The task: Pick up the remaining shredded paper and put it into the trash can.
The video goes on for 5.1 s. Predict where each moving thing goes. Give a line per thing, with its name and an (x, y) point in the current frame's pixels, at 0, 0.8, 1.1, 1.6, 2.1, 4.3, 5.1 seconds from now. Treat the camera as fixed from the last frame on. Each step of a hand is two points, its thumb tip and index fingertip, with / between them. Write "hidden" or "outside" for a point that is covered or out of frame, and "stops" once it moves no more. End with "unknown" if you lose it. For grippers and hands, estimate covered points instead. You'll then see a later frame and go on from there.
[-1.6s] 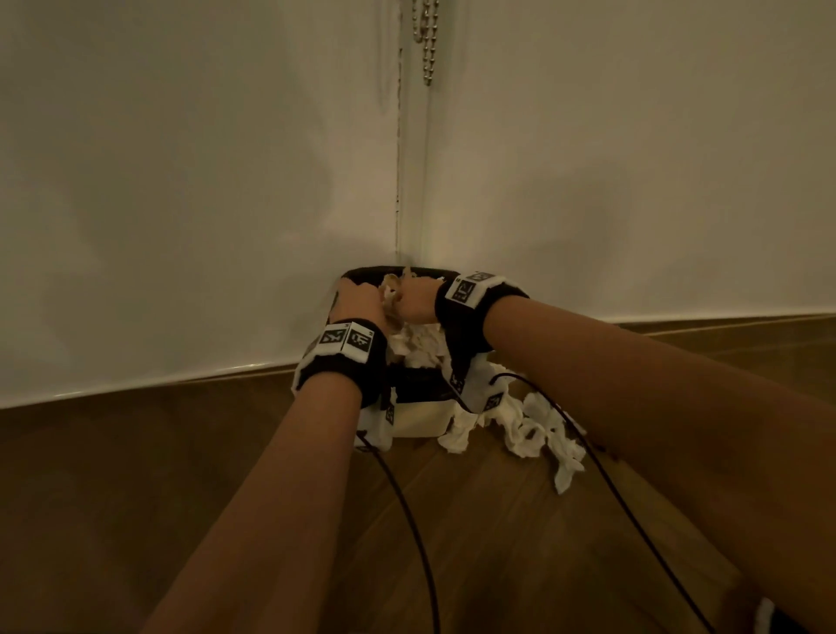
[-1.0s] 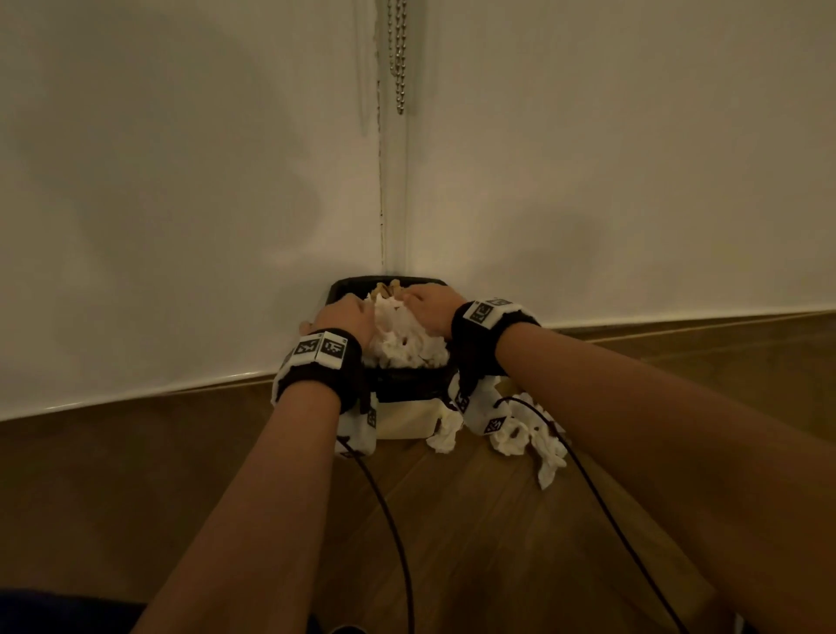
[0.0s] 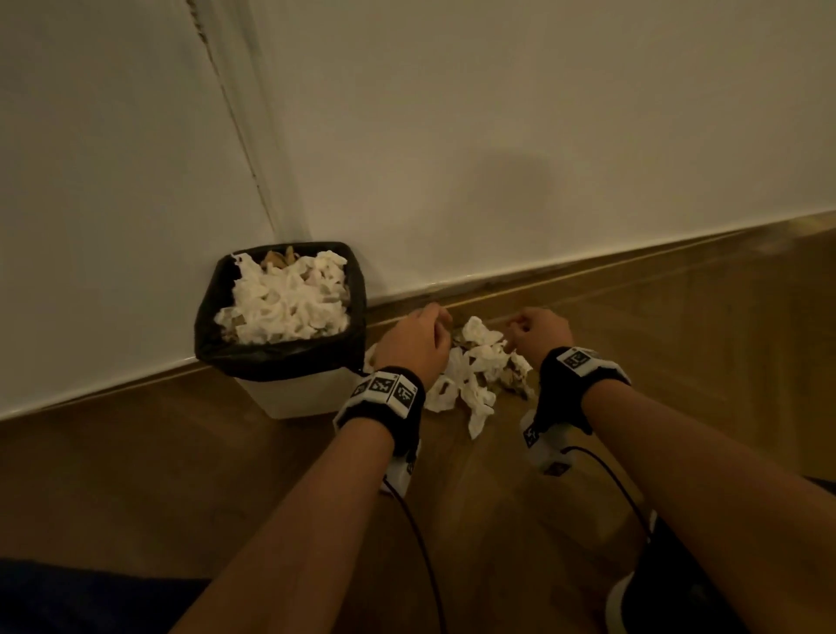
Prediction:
white paper strip: (478, 410) (484, 395) (477, 405) (479, 442) (474, 433) (276, 223) (269, 263)
crumpled brown paper scrap: (513, 382) (505, 398) (502, 403) (499, 409) (486, 406) (331, 195) (286, 261)
left hand: (441, 321)/(450, 317) (485, 433)/(497, 397) (472, 438)/(482, 419) (465, 414)/(471, 418) (474, 454)/(463, 432) (242, 199)/(238, 199) (272, 278)/(265, 283)
right hand: (513, 323)/(505, 328) (508, 405)/(494, 390) (509, 412)/(506, 402) (522, 399)/(525, 412) (486, 419)/(488, 408) (334, 218)/(328, 203) (296, 281)/(293, 274)

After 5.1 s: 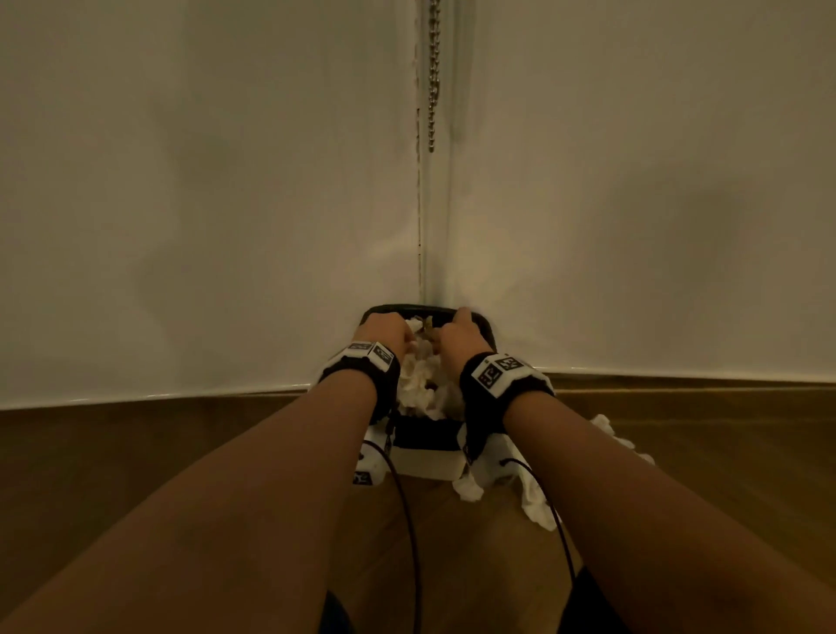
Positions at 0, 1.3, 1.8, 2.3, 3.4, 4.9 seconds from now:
crumpled white paper piece: (577, 484) (577, 484) (577, 484) (577, 484) (577, 484) (546, 519)
left hand: (413, 341)/(404, 341) (409, 409)/(429, 342) unknown
right hand: (435, 349)/(431, 338) (414, 422)/(398, 367) unknown

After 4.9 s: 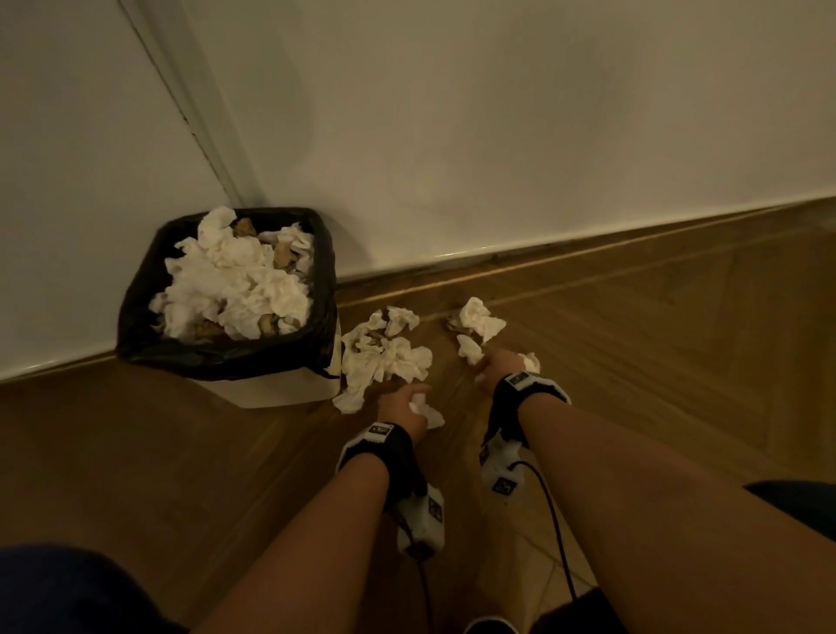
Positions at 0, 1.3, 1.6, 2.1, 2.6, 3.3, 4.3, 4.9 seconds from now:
crumpled white paper piece: (426, 410) outside outside outside outside (215, 202) hidden hidden
crumpled white paper piece: (494, 362) (517, 104) (472, 166) (412, 145) (228, 168) (268, 194) hidden hidden
left hand: (420, 413)/(426, 389) (183, 94)/(201, 105) (53, 78)/(116, 54) (85, 182)/(115, 125) (125, 179)/(128, 143) (240, 214)/(249, 204) (232, 187)/(239, 203) (451, 303)/(459, 302)
right hand: (475, 369)/(483, 361) (497, 156)/(489, 107) (447, 121)/(402, 88) (425, 94)/(375, 90) (278, 158)/(257, 150) (287, 187)/(282, 188) (273, 205)/(278, 223) (508, 307)/(509, 298)

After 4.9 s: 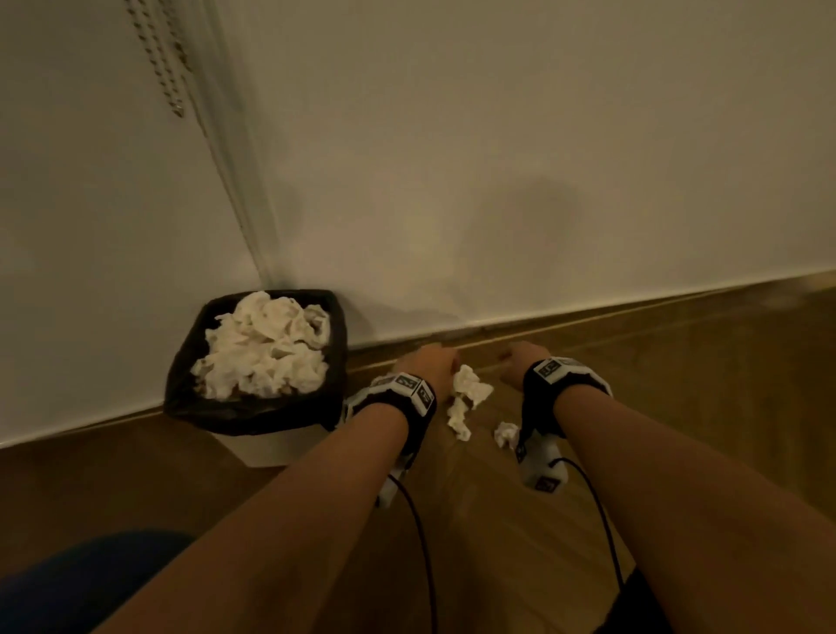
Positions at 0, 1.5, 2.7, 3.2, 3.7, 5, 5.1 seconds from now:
small white paper scrap: (458, 420) (460, 451) (458, 412) (349, 278) (246, 263) hidden hidden
crumpled white paper wad: (472, 386) (467, 393) (535, 360) (455, 265) hidden hidden hidden
left hand: (450, 366)/(457, 365) (456, 464)/(456, 444) (461, 418)/(460, 416) (320, 294)/(364, 266) (230, 267)/(255, 263) (258, 374)/(274, 345) unknown
right hand: (499, 370)/(499, 362) (484, 439)/(468, 403) (530, 344)/(520, 356) (428, 244)/(409, 287) (344, 315)/(327, 305) (287, 397)/(288, 342) unknown

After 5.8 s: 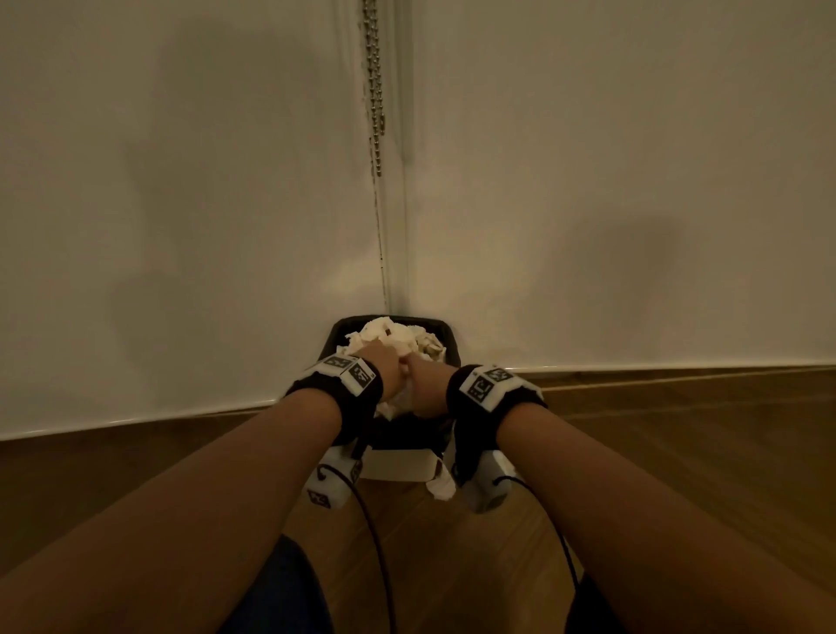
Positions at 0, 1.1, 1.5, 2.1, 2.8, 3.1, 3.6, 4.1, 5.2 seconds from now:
long crumpled white paper piece: (441, 485) (460, 451) (454, 486) (456, 486) (456, 484) (471, 483) (456, 426) (430, 329) (370, 345)
crumpled white paper piece: (496, 459) (496, 459) (496, 459) (496, 459) (485, 461) (491, 455) (497, 414) (506, 340) (415, 346)
left hand: (395, 374)/(387, 362) (463, 486)/(483, 447) (463, 516)/(463, 499) (442, 499)/(450, 476) (449, 493)/(454, 484) (469, 482)/(461, 490) (501, 424)/(495, 393) (441, 327)/(453, 320) (368, 363)/(369, 351)
right hand: (394, 407)/(401, 364) (532, 449)/(539, 418) (527, 457)/(527, 439) (517, 438)/(513, 430) (485, 458)/(481, 441) (488, 452)/(492, 450) (497, 355)/(497, 386) (502, 263)/(495, 319) (419, 337)/(418, 345)

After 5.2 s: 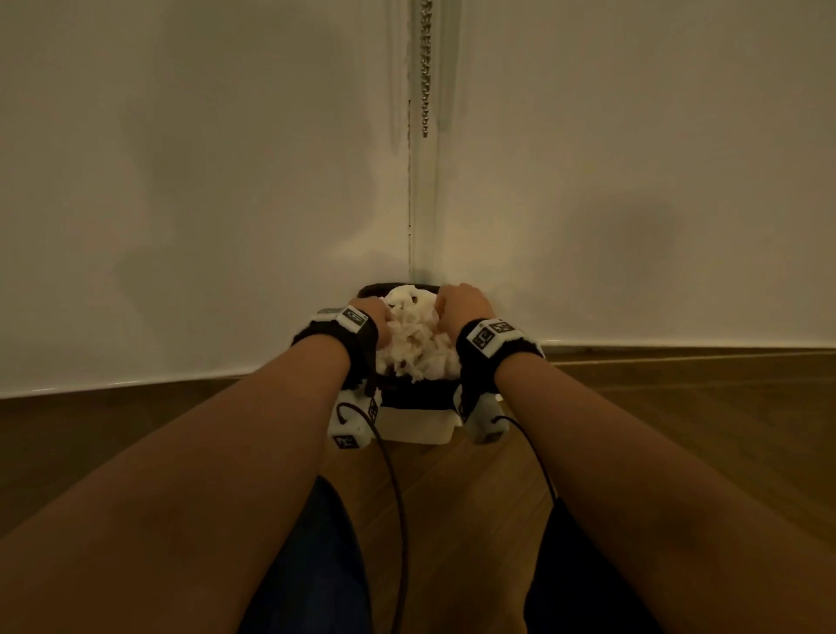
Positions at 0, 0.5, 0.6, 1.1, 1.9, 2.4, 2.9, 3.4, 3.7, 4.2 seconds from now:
white and brown paper scraps: (487, 393) (487, 393) (487, 393) (487, 393) (487, 393) (488, 388) (492, 424) (504, 383) (519, 335) hidden
left hand: (390, 328)/(390, 318) (404, 368)/(400, 327) (402, 363)/(403, 320) (416, 347)/(409, 327) (543, 364)/(545, 336) (499, 418)/(488, 386) (501, 433)/(481, 415) (552, 380)/(575, 351) (500, 281)/(532, 266) (390, 262)/(398, 233)
right hand: (439, 305)/(438, 313) (406, 373)/(413, 313) (411, 372)/(424, 318) (419, 353)/(419, 322) (540, 366)/(536, 351) (493, 398)/(489, 375) (503, 402)/(505, 399) (574, 374)/(577, 361) (554, 317)/(541, 298) (482, 306)/(475, 288)

